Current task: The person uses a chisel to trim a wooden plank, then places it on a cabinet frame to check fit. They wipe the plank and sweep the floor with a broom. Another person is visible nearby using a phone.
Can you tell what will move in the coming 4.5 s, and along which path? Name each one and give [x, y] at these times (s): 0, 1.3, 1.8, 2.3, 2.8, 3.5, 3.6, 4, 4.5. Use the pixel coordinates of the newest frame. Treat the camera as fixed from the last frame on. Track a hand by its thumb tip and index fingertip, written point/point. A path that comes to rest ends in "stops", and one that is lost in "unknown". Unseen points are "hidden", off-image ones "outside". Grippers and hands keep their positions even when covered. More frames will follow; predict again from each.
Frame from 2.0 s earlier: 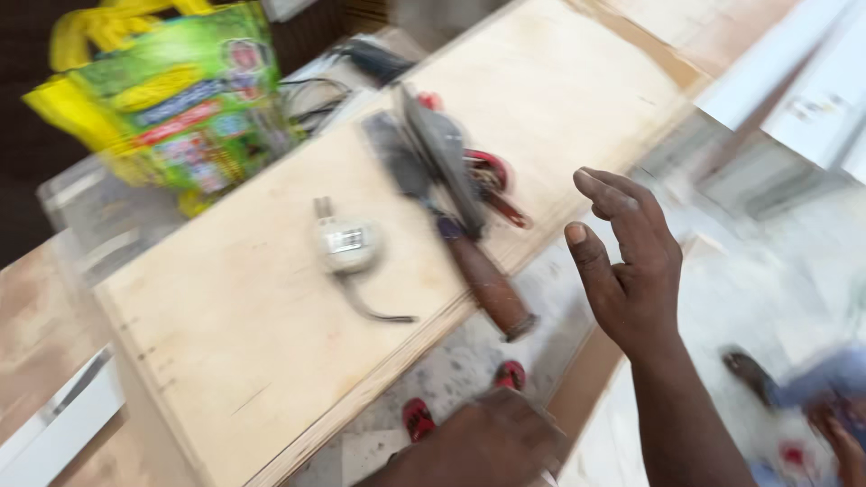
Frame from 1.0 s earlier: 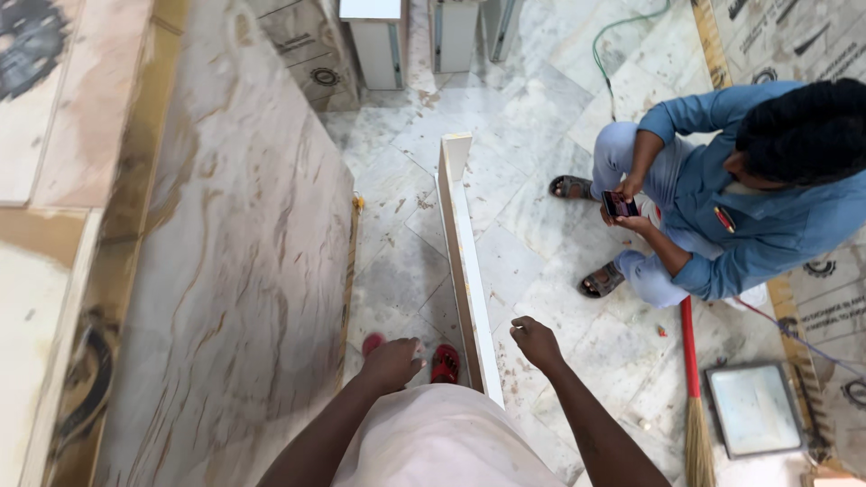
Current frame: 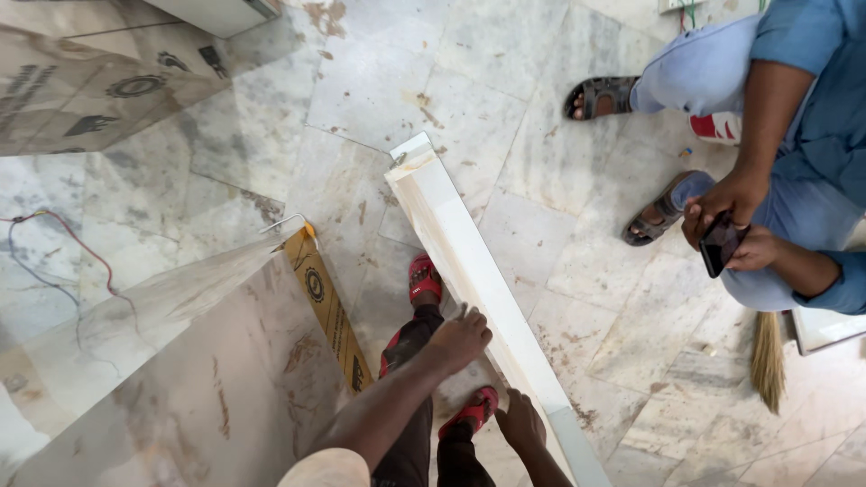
white wooden drawer with metal slides: [480, 298] [458, 282] [471, 306] [539, 367] [656, 464] [528, 136] [474, 118] [279, 71] [124, 104]
left hand: [473, 345]/[481, 328] [541, 460]/[546, 450] outside/[565, 484] outside outside unknown
right hand: [498, 412]/[510, 389] outside outside outside unknown

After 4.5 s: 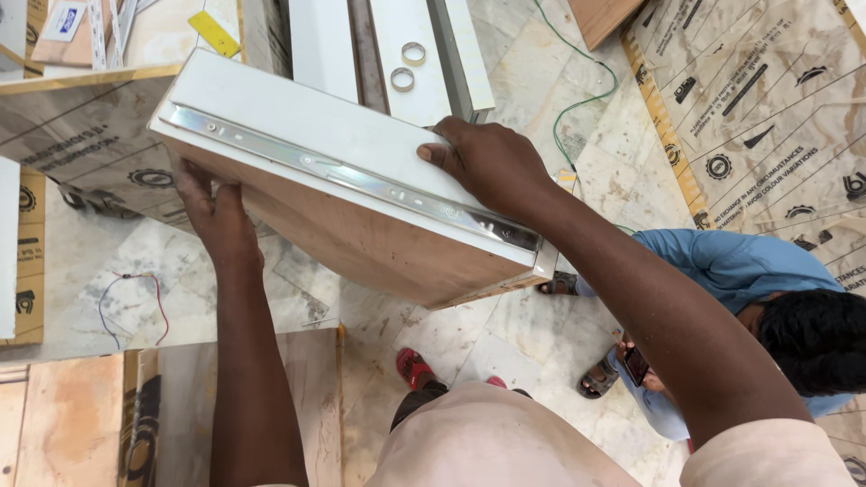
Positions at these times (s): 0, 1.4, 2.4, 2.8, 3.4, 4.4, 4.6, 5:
white wooden drawer with metal slides: [372, 203] [411, 213] [450, 218] [458, 210] [541, 216] [540, 218] [542, 221] [535, 218]
left hand: [234, 184]/[183, 147] [492, 307]/[465, 292] [489, 326]/[481, 319] [570, 324]/[539, 269] [563, 213]/[556, 177] [563, 183]/[560, 150] [563, 182]/[561, 149] [561, 175]/[560, 143]
right hand: [423, 153]/[440, 147] [486, 179]/[507, 170] [524, 179]/[543, 171] [521, 188]/[526, 183] [612, 204]/[563, 190] [569, 273]/[583, 232] [595, 266]/[604, 211] [581, 272]/[620, 193]

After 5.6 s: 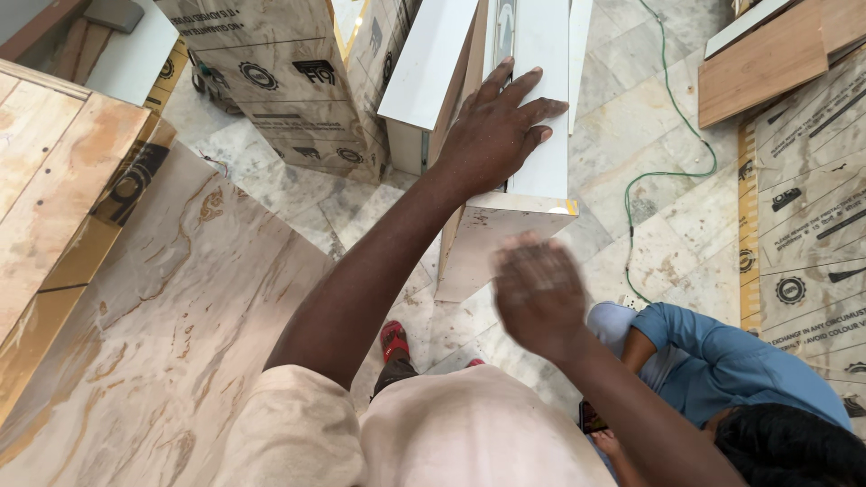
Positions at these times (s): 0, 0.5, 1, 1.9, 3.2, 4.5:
white wooden drawer with metal slides: [507, 183] [508, 181] [511, 193] [514, 195] [504, 149] [506, 155]
left hand: [550, 136]/[559, 112] [549, 137]/[559, 109] [548, 141]/[558, 115] [547, 148]/[560, 121] [452, 253]/[458, 248] [453, 240]/[434, 214]
right hand: [507, 270]/[510, 248] [489, 261]/[470, 233] [515, 267]/[536, 259] [515, 279]/[516, 278] [555, 190]/[553, 174] [508, 230]/[513, 183]

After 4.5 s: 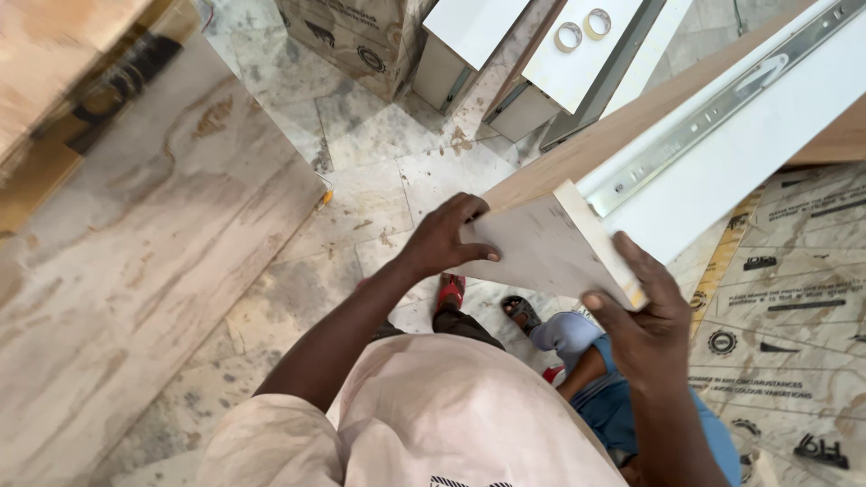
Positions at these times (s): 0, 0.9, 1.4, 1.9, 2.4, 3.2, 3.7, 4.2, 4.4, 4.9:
white wooden drawer with metal slides: [609, 196] [610, 224] [492, 379] [439, 419] [430, 430] [410, 348] [401, 282] [395, 287] [382, 289] [333, 320]
left hand: [496, 254]/[482, 213] [509, 234]/[480, 232] [391, 384]/[365, 381] [371, 459]/[341, 467] [381, 471]/[347, 478] [420, 291]/[394, 298] [371, 303]/[335, 309] [345, 378]/[357, 363] [341, 370]/[339, 366] [297, 402]/[297, 398]
right hand: [588, 300]/[615, 246] [679, 319]/[686, 242] outside/[578, 395] [505, 471]/[498, 412] [509, 468]/[500, 415] [456, 310]/[453, 273] [478, 229]/[469, 207] [483, 180]/[470, 160] [473, 174]/[463, 148] [415, 197]/[405, 175]

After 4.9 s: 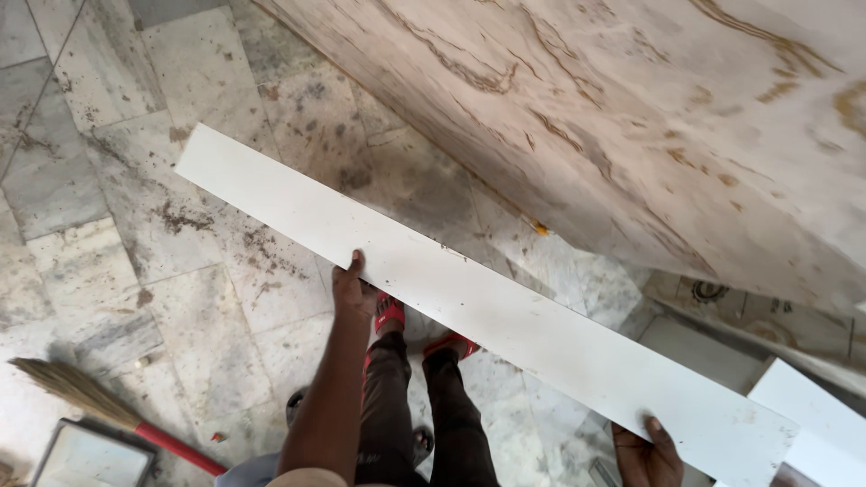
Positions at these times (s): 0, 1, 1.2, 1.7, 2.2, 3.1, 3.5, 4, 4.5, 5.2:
white wooden drawer with metal slides: [467, 298] [392, 248] [383, 245] [369, 243] [337, 213] [345, 213] [352, 223] [349, 227] [340, 233] [329, 222]
left hand: [357, 251]/[356, 244] [346, 237]/[339, 228] [352, 240]/[343, 230] [349, 250]/[321, 255] [335, 203]/[307, 199] [333, 200]/[306, 195] [334, 203]/[306, 196] [337, 204]/[308, 198] [421, 306]/[421, 266] [369, 244]/[366, 204]
right hand: [651, 418]/[664, 392] [578, 338]/[568, 330] [569, 342]/[559, 333] [526, 360]/[532, 379] [391, 254]/[401, 227] [423, 242]/[423, 235] [397, 239]/[407, 233] [411, 219]/[414, 225] [410, 214]/[413, 225] [414, 221]/[413, 230]

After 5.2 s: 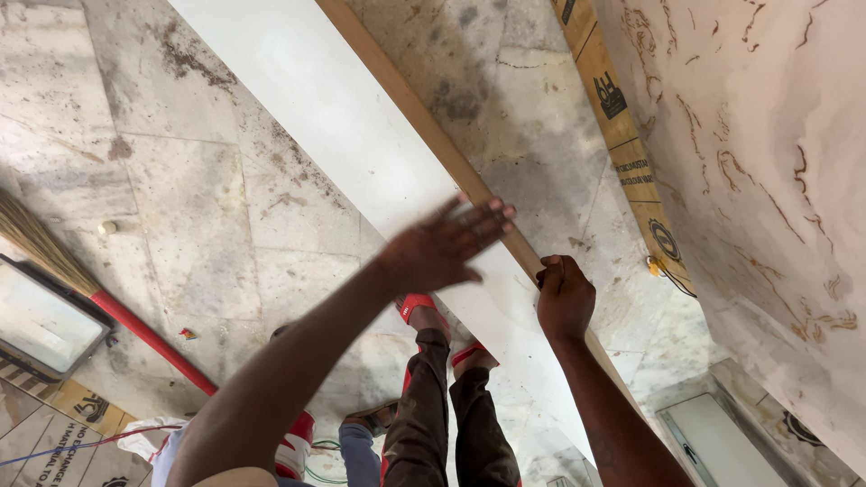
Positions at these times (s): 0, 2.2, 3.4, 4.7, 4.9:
white wooden drawer with metal slides: [419, 196] [457, 248] [536, 339] [590, 414] [590, 398]
left hand: [483, 282]/[511, 225] [412, 152]/[349, 112] unknown
right hand: [555, 260]/[542, 265] [555, 258]/[544, 258] [575, 456]/[613, 440] outside/[709, 480] outside/[681, 477]

